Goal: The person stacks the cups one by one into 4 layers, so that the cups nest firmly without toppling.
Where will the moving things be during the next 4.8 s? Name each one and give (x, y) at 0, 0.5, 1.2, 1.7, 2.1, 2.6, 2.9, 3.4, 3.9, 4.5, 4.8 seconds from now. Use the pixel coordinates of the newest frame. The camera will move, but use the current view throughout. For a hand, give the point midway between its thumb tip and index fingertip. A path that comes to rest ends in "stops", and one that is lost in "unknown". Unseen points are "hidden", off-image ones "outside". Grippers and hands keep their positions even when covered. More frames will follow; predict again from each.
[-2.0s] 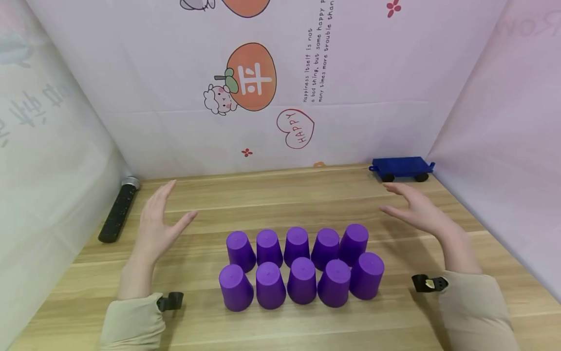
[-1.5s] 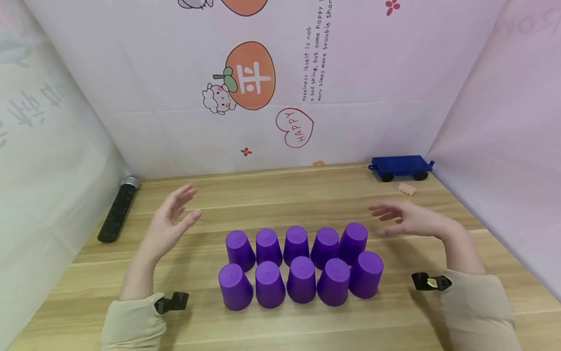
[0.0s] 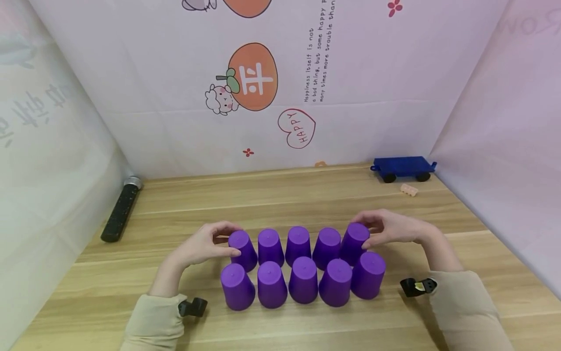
purple plastic cup: (354, 242) (352, 240) (355, 207) (335, 196) (320, 199) (308, 207) (306, 210) stops
right hand: (362, 236) (360, 234) (366, 197) (344, 186) (325, 190) (312, 198) (310, 202) (309, 205) (311, 203) (339, 202) (347, 218)

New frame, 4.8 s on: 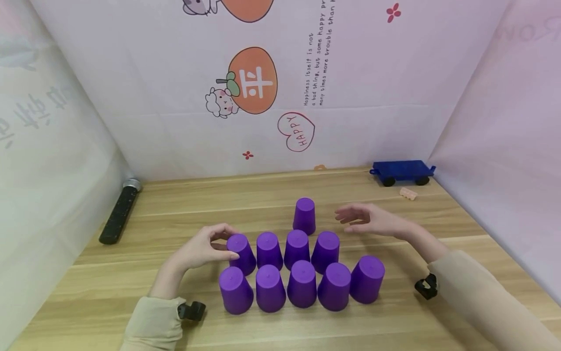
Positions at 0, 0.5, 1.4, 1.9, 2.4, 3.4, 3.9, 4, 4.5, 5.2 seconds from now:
purple plastic cup: (241, 253) (241, 253) (229, 234) (239, 219) (267, 216) (281, 218) stops
left hand: (245, 247) (245, 247) (230, 225) (243, 209) (273, 208) (287, 210) (283, 209) (280, 208) (262, 212) (262, 237)
right hand: (346, 221) (338, 238) (331, 245) stops

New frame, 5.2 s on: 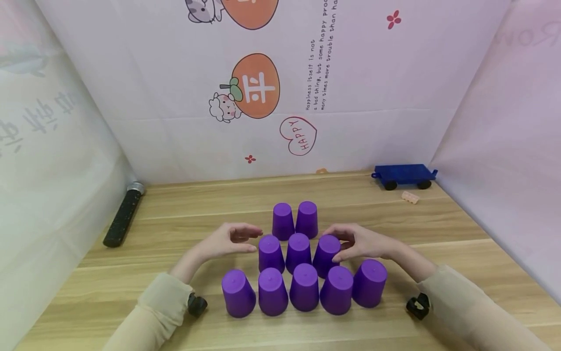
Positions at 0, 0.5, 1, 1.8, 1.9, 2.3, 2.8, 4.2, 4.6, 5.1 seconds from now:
purple plastic cup: (327, 253) (331, 253) (344, 247) (355, 226) (354, 222) (342, 217) (333, 218) stops
purple plastic cup: (271, 253) (271, 254) (271, 254) (272, 254) (272, 254) (272, 254) (272, 254) (272, 254) (269, 254) (257, 250)
left hand: (264, 239) (272, 247) (276, 248) (276, 248) (276, 248) (276, 248) (275, 248) (276, 248) (274, 248) (260, 240)
right hand: (333, 249) (338, 246) (351, 239) (361, 217) (359, 213) (346, 209) (337, 211) (338, 209) (352, 207) (377, 212)

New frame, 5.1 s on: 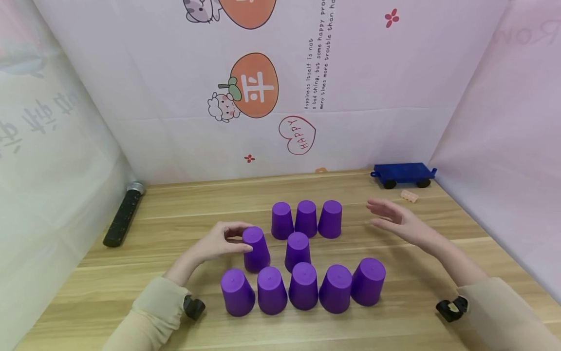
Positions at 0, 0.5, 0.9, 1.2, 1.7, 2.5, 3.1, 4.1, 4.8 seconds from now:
purple plastic cup: (256, 249) (247, 237) (248, 230) (252, 225) (258, 224) stops
purple plastic cup: (368, 282) (368, 282) (368, 282) (368, 282) (368, 281) (367, 281) (373, 266) (374, 214) (335, 189)
left hand: (259, 239) (251, 227) (251, 221) (256, 217) (263, 216) (263, 216) (241, 216) (222, 247) (232, 270)
right hand: (376, 211) (388, 233) (390, 262) (388, 274) (383, 274) (375, 273) (385, 255) (383, 201) (341, 177)

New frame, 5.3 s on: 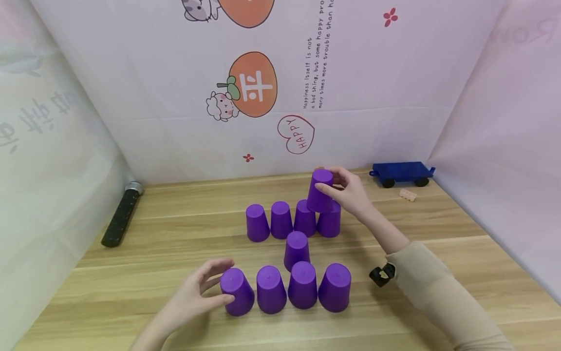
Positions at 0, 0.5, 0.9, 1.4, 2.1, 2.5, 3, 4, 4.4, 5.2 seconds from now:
purple plastic cup: (238, 292) (237, 292) (237, 292) (232, 284) (232, 238) (236, 217) (250, 201) (267, 196) stops
left hand: (237, 279) (241, 283) (241, 283) (236, 273) (235, 229) (239, 207) (253, 190) (272, 186) (272, 186) (262, 190)
right hand: (326, 179) (325, 180) (324, 180) (329, 178) (359, 200) (364, 236) (356, 271) (341, 281) (340, 282) (341, 276)

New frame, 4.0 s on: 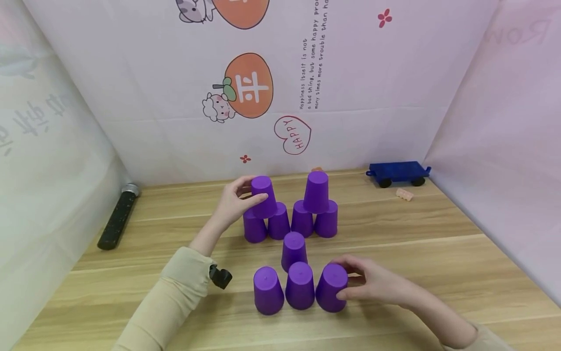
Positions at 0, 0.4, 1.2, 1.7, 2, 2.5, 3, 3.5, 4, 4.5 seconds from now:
purple plastic cup: (332, 288) (332, 287) (334, 285) (338, 278) (344, 271) (362, 224) (350, 170) (309, 155) (292, 163) (289, 182)
left hand: (269, 187) (268, 187) (259, 191) (246, 225) (248, 249) (254, 262) (264, 271) (273, 276) (276, 280) (275, 281)
right hand: (338, 281) (337, 282) (338, 276) (343, 267) (350, 255) (372, 210) (358, 156) (316, 141) (296, 152) (291, 173)

